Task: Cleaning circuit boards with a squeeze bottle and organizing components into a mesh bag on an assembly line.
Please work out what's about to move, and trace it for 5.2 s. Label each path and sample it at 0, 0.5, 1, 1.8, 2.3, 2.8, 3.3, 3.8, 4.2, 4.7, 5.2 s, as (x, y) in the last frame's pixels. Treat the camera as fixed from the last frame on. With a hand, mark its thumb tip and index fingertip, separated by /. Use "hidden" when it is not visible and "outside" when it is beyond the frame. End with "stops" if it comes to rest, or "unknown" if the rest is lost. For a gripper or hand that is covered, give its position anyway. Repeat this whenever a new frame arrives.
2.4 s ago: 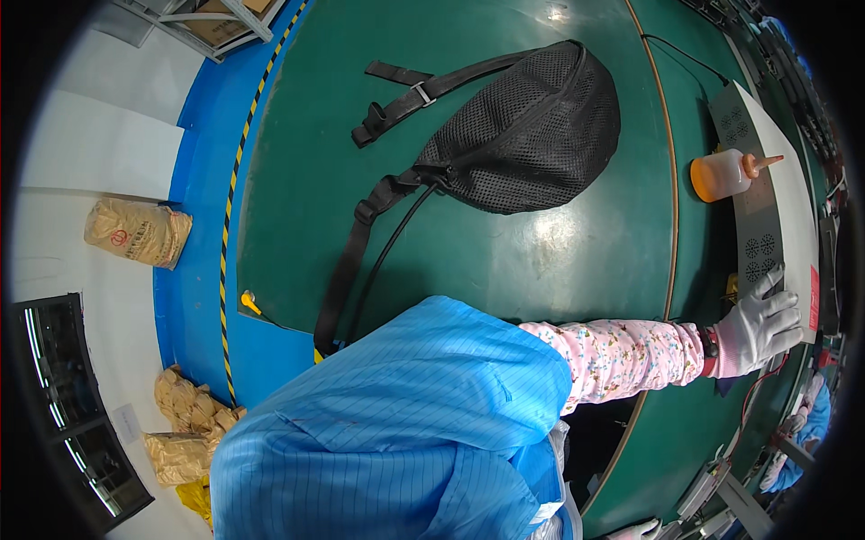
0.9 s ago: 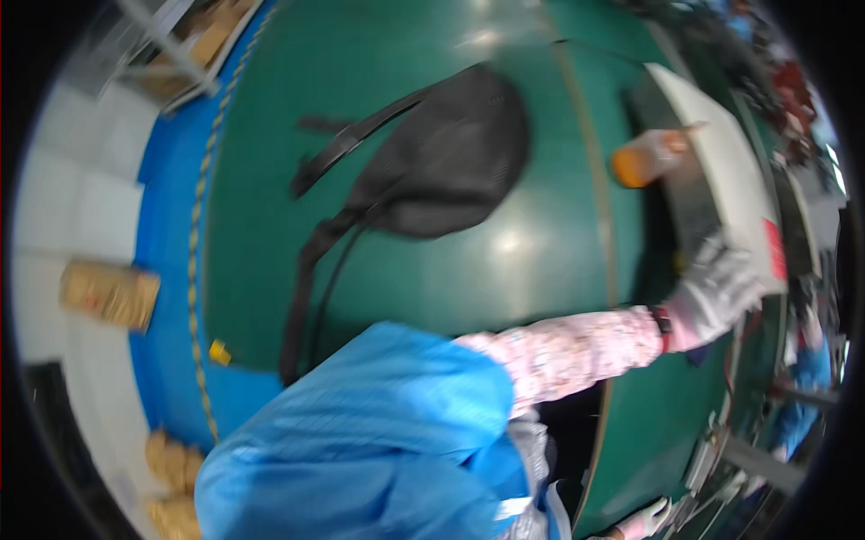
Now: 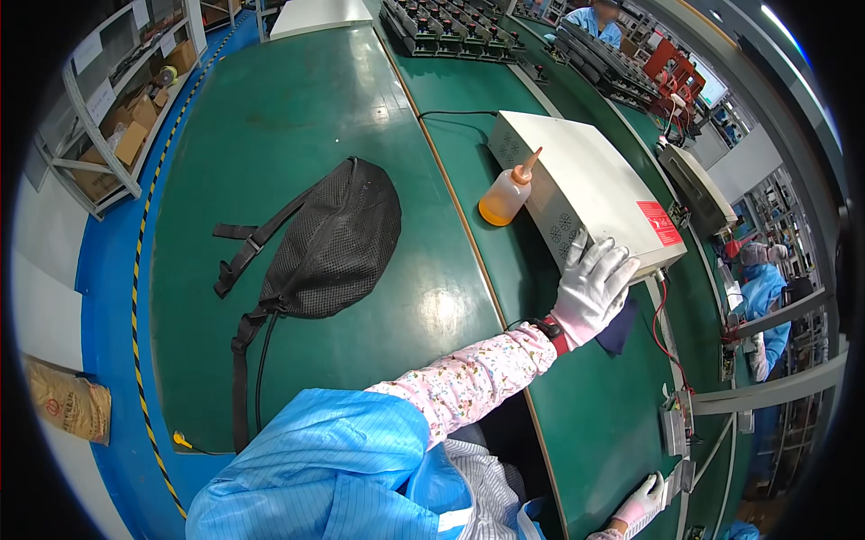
black mesh waist bag: (335, 243) (335, 243) (337, 265) (442, 289) (442, 289) (443, 284) (430, 294) (431, 297) stops
left hand: (629, 289)/(636, 257) (620, 280)/(613, 230) (346, 231)/(333, 214) (442, 330)/(420, 278) (435, 334)/(417, 263) (400, 315)/(399, 273) (393, 312)/(387, 281) (393, 364)/(394, 338) (389, 361)/(392, 329) (390, 359)/(389, 326) (388, 361)/(396, 335)
right hand: (654, 480)/(657, 475) (665, 474)/(669, 470) (596, 382)/(597, 367) (506, 320)/(511, 294) (478, 342)/(482, 307) (468, 341)/(473, 311) (417, 378)/(419, 350) (409, 376)/(409, 354) (413, 366)/(407, 348) (405, 374)/(404, 357) (450, 308)/(453, 298)

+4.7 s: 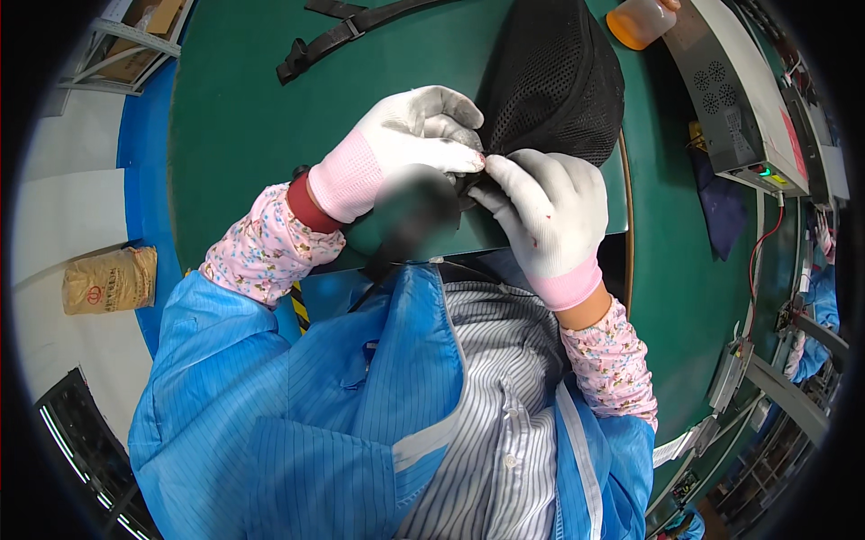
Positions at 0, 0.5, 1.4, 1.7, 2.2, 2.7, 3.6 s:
black mesh waist bag: (551, 88) (544, 93) (534, 94) (524, 91) (533, 95) (521, 92) (513, 83)
small black device with white QR label: hidden hidden hidden (539, 77) (533, 64) (490, 60) (505, 62)
left hand: (475, 160)/(479, 120) (471, 165)/(487, 132) (479, 115)/(479, 64) (504, 103)/(494, 46) (517, 100)/(481, 52) (462, 78)/(433, 31) (198, 28)/(222, 24)
right hand: (490, 188)/(496, 161) (575, 106)/(582, 94) (586, 84)/(604, 64) (600, 105)/(607, 73) (603, 130)/(595, 104) (595, 130)/(596, 103) unknown

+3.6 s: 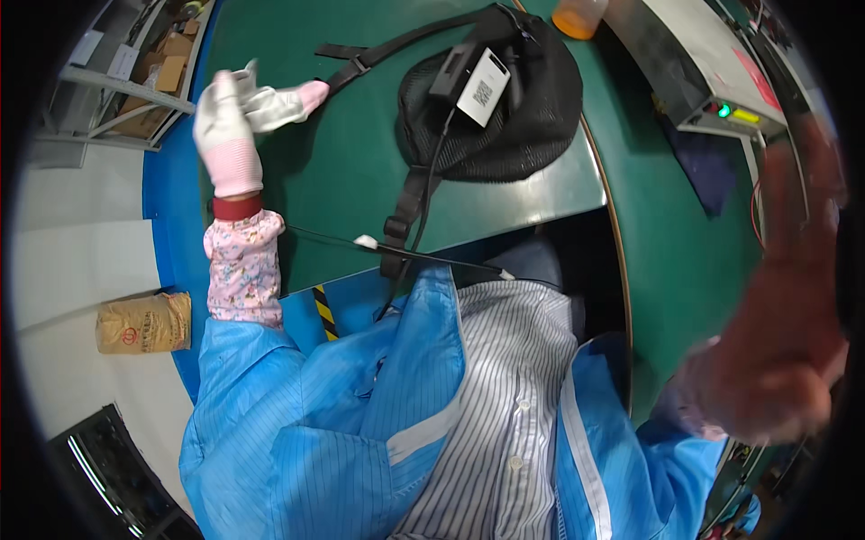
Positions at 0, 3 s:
left hand: (223, 85)/(241, 82) (549, 76)/(565, 78)

